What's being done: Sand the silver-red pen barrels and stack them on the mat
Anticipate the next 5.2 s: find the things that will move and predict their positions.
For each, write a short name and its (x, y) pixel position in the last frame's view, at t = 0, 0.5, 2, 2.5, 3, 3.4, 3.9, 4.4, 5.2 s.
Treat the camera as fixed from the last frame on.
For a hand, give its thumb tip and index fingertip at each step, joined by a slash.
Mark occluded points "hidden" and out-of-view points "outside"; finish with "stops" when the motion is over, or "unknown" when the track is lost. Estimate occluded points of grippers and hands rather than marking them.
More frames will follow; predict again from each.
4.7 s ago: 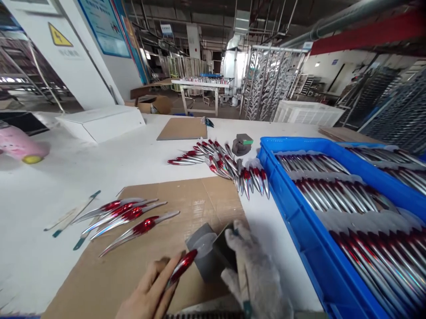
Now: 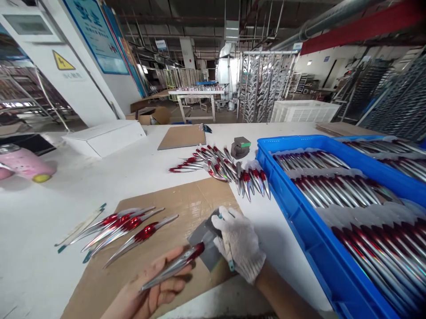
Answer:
silver-red pen barrel: (184, 261) (188, 271) (183, 257) (182, 256) (181, 255) (182, 255) stops
wooden sanding stick with teal tips: (228, 251) (225, 260) hidden (260, 249) (241, 249) (228, 249) (230, 253) (229, 255) (269, 224)
dark sanding sponge with green edge: (216, 222) (212, 227) (215, 235) (248, 226) (268, 221) (268, 221) (268, 221) (268, 221) (259, 220)
left hand: (166, 258)/(187, 252) (181, 293)/(189, 273) (178, 257)/(184, 251) (178, 255)/(184, 249) (176, 252)/(182, 247) (177, 252)/(183, 247) (176, 253)/(182, 248) (178, 252)/(184, 248) (179, 255)/(187, 249)
right hand: (212, 244)/(209, 231) (213, 248)/(203, 233) (219, 253)/(212, 238) (248, 219)/(254, 201) unknown

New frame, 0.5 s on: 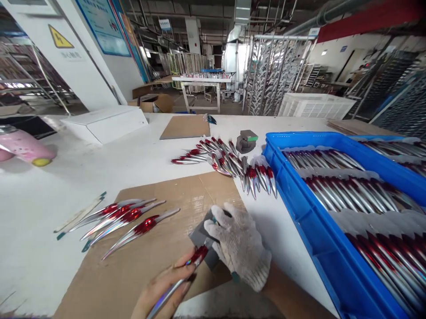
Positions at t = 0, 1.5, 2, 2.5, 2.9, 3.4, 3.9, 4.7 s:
silver-red pen barrel: (189, 268) (184, 254) (183, 254) (182, 253) (183, 253) stops
wooden sanding stick with teal tips: (228, 260) hidden (267, 253) (247, 251) (232, 249) (234, 254) (233, 256) (274, 225)
dark sanding sponge with green edge: (214, 224) (218, 232) (254, 226) (275, 222) (275, 222) (275, 222) (275, 222) (265, 220)
left hand: (182, 290)/(190, 270) (179, 255)/(185, 247) (179, 254)/(185, 245) (177, 250)/(183, 243) (178, 250)/(184, 243) (177, 250)/(183, 244) (179, 251)/(185, 245) (180, 253)/(188, 245)
right hand: (215, 246)/(206, 230) (222, 252)/(215, 236) (255, 219)/(262, 201) unknown

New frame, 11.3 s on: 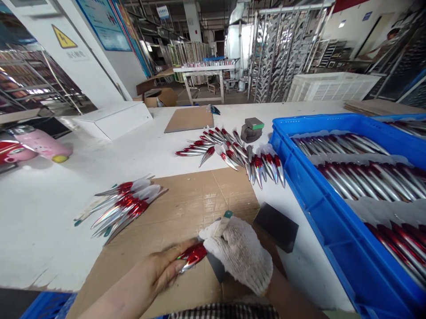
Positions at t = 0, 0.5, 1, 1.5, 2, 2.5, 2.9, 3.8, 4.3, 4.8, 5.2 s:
wooden sanding stick with teal tips: (220, 226) (218, 225) (217, 227) (217, 229) (218, 223) (245, 257) (238, 252) (238, 253) (237, 258) (278, 232) hidden
dark sanding sponge with green edge: (276, 226) (276, 226) (276, 226) (276, 226) (276, 226) (276, 226) (276, 226) (276, 226) (276, 226) (265, 220) (210, 252)
left hand: (190, 259)/(201, 246) (192, 260)/(202, 247) (189, 261)/(200, 243) (187, 260)/(200, 244) (186, 262)/(199, 241) (190, 261)/(204, 246) (191, 259)/(204, 247) (190, 261)/(197, 247) (190, 260)/(197, 252) (190, 257)/(195, 260) unknown
right hand: (205, 238)/(202, 238) (208, 235)/(205, 236) (206, 234)/(207, 238) (210, 232)/(207, 233) (210, 229)/(205, 230) (227, 244)/(222, 238) (219, 242)/(218, 226) (221, 242)/(210, 239) (220, 246)/(207, 246) (267, 232)/(265, 204) (222, 255)/(215, 234)

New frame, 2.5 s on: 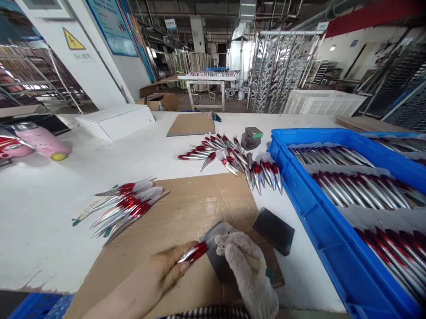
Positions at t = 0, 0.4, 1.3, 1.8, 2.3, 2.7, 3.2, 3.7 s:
silver-red pen barrel: (194, 253) (195, 252) (195, 252) (196, 253) (196, 252) (197, 254) (197, 256) (204, 258)
wooden sanding stick with teal tips: (246, 258) (239, 254) (240, 254) (240, 258) (276, 236) hidden hidden hidden
dark sanding sponge with green edge: (274, 230) (274, 230) (274, 230) (274, 230) (264, 225) (211, 254) (223, 243) (214, 246)
left hand: (192, 262)/(205, 248) (194, 259)/(206, 249) (193, 261)/(198, 250) (193, 261)/(198, 254) (193, 258)/(196, 262) unknown
right hand: (230, 245)/(224, 239) (221, 244)/(219, 229) (224, 243)/(213, 240) (223, 246)/(211, 246) (266, 236)/(264, 209) (223, 258)/(217, 237) (228, 251)/(223, 230) (222, 242)/(215, 222)

